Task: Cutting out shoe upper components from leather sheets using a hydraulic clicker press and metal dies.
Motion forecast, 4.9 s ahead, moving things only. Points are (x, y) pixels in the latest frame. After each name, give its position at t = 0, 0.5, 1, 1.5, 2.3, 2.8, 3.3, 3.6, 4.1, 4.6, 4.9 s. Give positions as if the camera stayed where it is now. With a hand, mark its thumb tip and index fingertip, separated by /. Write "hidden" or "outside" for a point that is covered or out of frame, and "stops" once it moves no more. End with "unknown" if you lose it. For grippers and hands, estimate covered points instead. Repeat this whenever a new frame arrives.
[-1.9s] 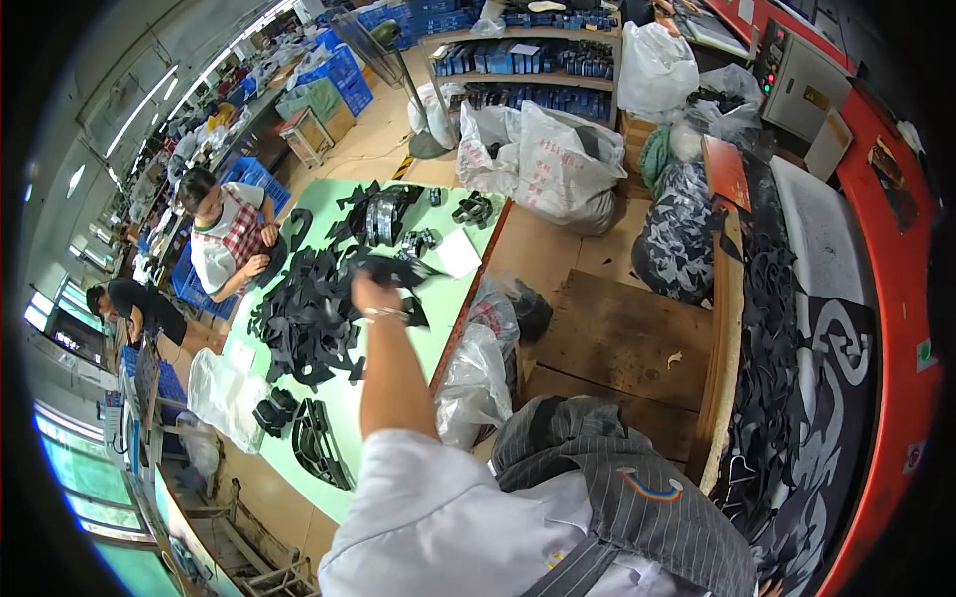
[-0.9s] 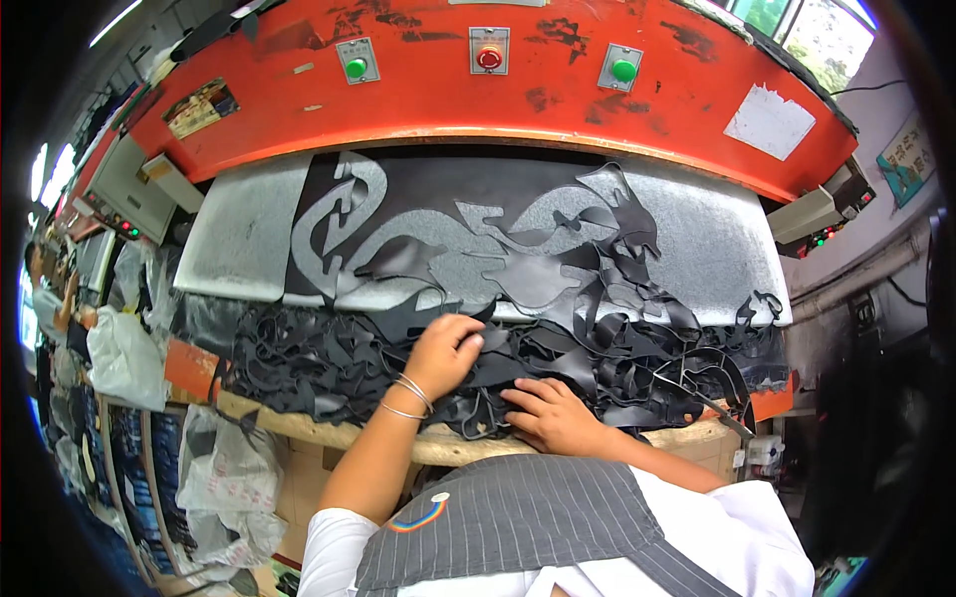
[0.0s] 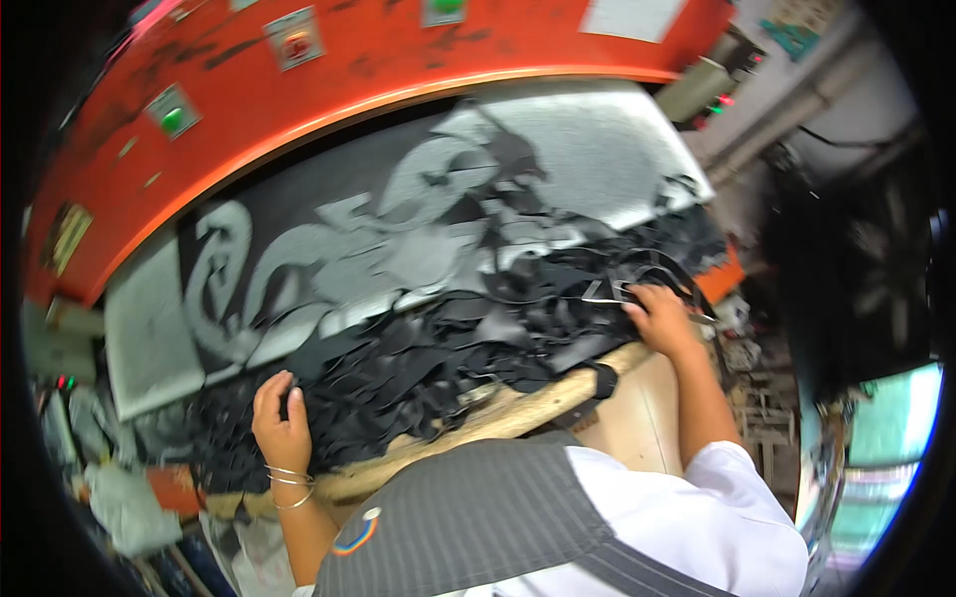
small curved metal cutting die: hidden hidden hidden outside (226, 337) (236, 330) (210, 371) (219, 366) (231, 358) (241, 351) (210, 330)
left hand: (291, 393)/(286, 379) (272, 491)/(263, 488) (301, 485)/(284, 482) (253, 422)/(246, 416) (243, 379)/(241, 376) (241, 379)/(235, 373) (171, 331)/(171, 333) (220, 409)/(220, 422) (347, 497)/(346, 497) (275, 379)/(252, 352) (272, 372)/(257, 354)
right hand: (626, 309)/(633, 289) (635, 324)/(642, 303) (489, 94)/(474, 57) outside (289, 336)/(273, 305) (295, 329)/(281, 295) (543, 74)/(598, 55) (526, 191)/(589, 147) (300, 372)/(300, 353) (293, 341)/(287, 304) (263, 306)/(246, 282)

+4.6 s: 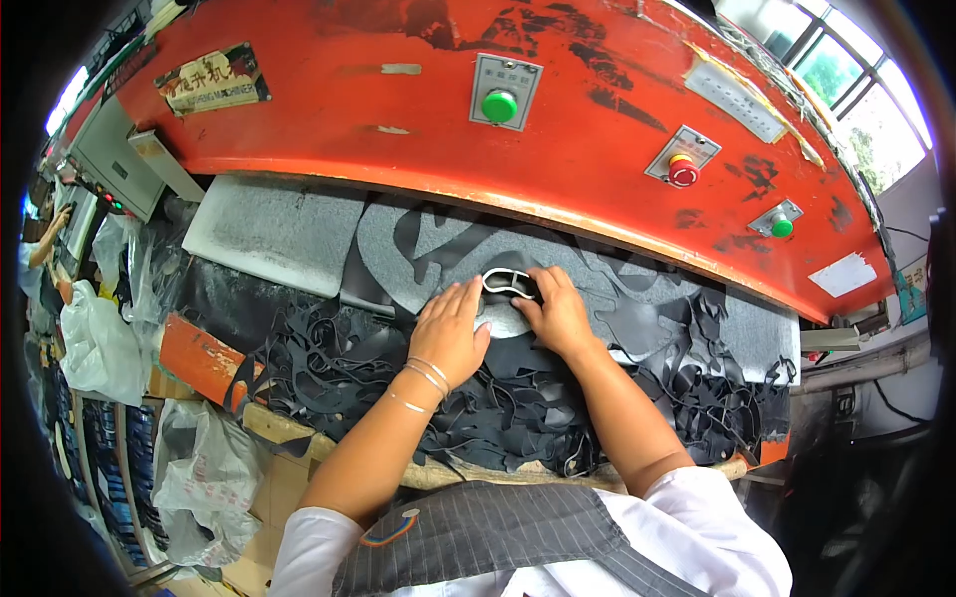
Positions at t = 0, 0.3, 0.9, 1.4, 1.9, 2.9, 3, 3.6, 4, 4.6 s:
small curved metal cutting die: (508, 284) (493, 241) (455, 230) hidden hidden (552, 201) (593, 212) (654, 287) (650, 278) (672, 301)
left hand: (488, 327)/(480, 287) (471, 317)/(464, 290) (468, 311)/(452, 286) (504, 186)/(495, 189) (459, 484)/(451, 478) (464, 303)/(461, 254) (463, 303)/(461, 253) (465, 305)/(464, 256) (470, 298)/(470, 247) (517, 205)/(509, 199)
right hand: (515, 304)/(529, 269) (514, 255)/(514, 223) (475, 244)/(467, 209) (810, 232)/(822, 226) (694, 312)/(715, 284) (535, 230)/(544, 207) (565, 236)/(577, 215) (625, 324)/(646, 278) (622, 319)/(644, 279) (788, 279)/(806, 265)

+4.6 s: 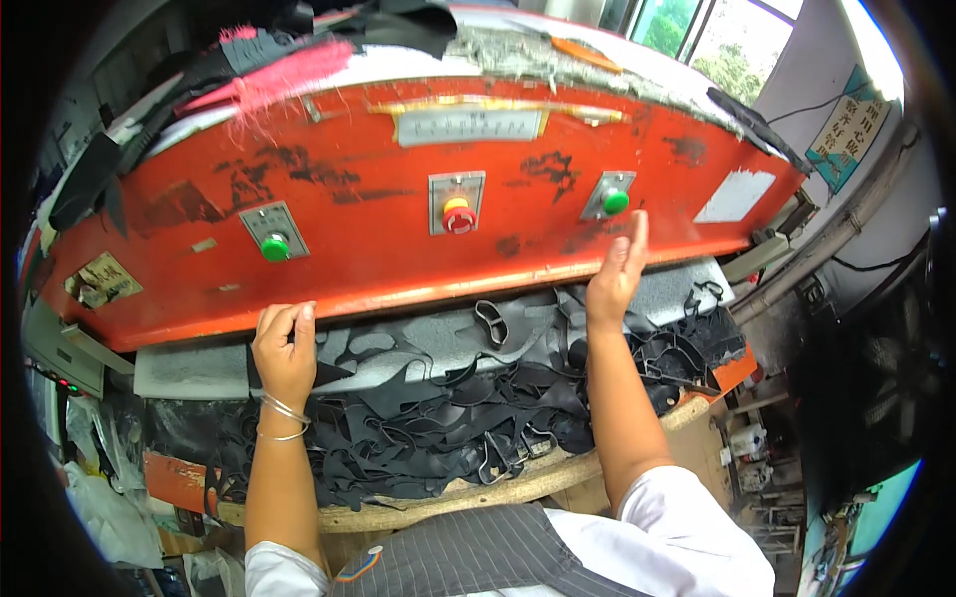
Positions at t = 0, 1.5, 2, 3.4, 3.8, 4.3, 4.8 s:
small curved metal cutting die: (491, 321) (490, 310) (505, 309) hidden hidden (514, 296) (557, 280)
left hand: (304, 314)/(305, 309) (475, 372)/(475, 337) (499, 379)/(496, 364) (287, 313)/(287, 340) (445, 491)/(441, 491) (449, 468)/(438, 470) (537, 355)/(528, 317)
right hand: (607, 243)/(633, 215) (500, 315)/(501, 292) (511, 349)/(514, 292) (623, 263)/(627, 263) (513, 498)/(507, 467) (507, 440)/(506, 408) (561, 294)/(562, 275)

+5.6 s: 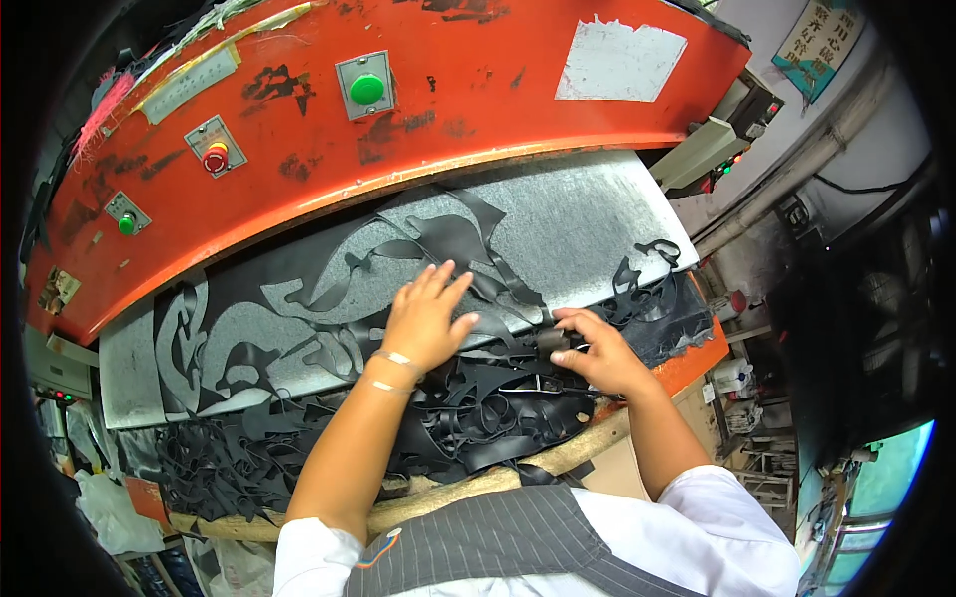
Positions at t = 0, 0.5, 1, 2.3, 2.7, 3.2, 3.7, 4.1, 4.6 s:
small curved metal cutting die: (554, 342) (446, 232) (438, 230) hidden (472, 301) (444, 234) (449, 226) (444, 230) hidden
black leather sheet with cutouts: (314, 306) (314, 306) (315, 302) (308, 325) stops
left hand: (470, 324)/(465, 285) (436, 308)/(424, 287) (397, 359)/(390, 355) (395, 544)/(383, 532) (416, 533)/(396, 520) (396, 511)/(389, 506) (398, 505)/(389, 501) (234, 399)/(231, 409) (194, 402)/(201, 415)
right hand: (555, 351)/(559, 322) (444, 253)/(459, 222) (443, 257)/(454, 218) (459, 526)/(448, 501) (461, 516)/(451, 494) (443, 246)/(462, 227) (449, 240)/(465, 213) (442, 231)/(477, 183) (406, 376)/(422, 363)

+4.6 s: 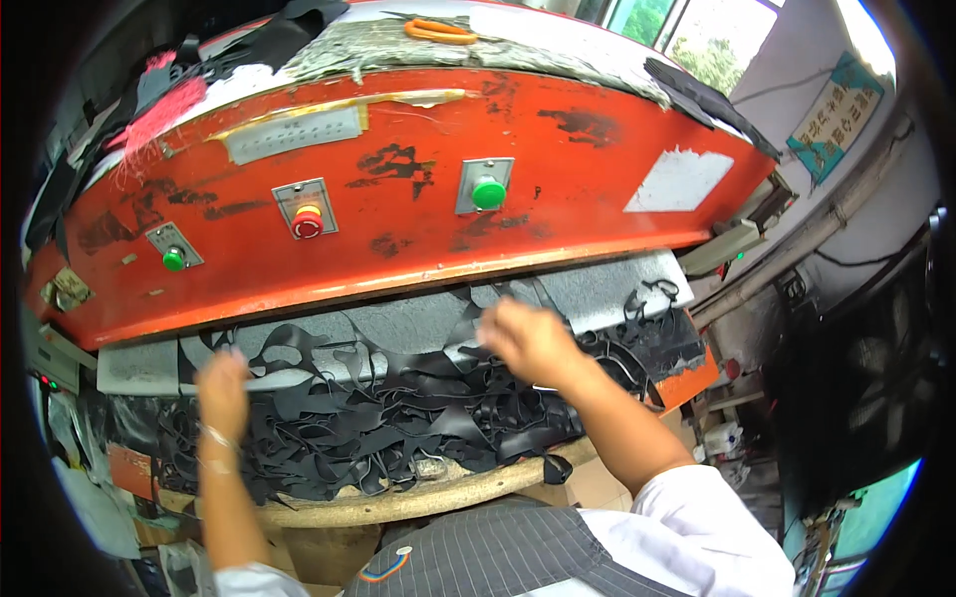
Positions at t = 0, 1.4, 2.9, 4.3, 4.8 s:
left hand: (237, 362)/(237, 380) (466, 512)/(459, 515) outside outside outside
right hand: (480, 337)/(491, 330) (534, 271)/(546, 249) outside/(473, 589) unknown

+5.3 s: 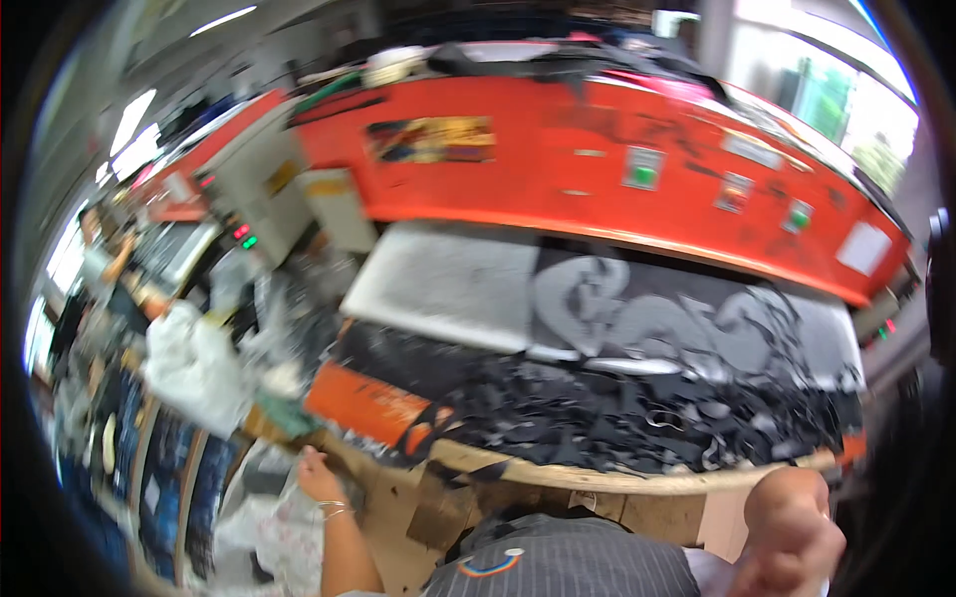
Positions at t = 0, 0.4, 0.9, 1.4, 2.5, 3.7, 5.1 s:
black leather sheet with cutouts: (672, 310) (672, 310) (659, 311) (676, 324) (662, 323) (649, 323) (682, 315)
left hand: (320, 444)/(332, 455) (493, 308)/(482, 311) (517, 308)/(511, 294) (496, 363)/(485, 342) (544, 268)/(535, 264) (568, 233)/(548, 233) (674, 266)/(669, 243)
right hand: outside (762, 355)/(767, 349) (770, 329)/(771, 316) (796, 368)/(792, 355) (694, 458)/(697, 453) (679, 240)/(679, 241) (764, 332)/(773, 323)

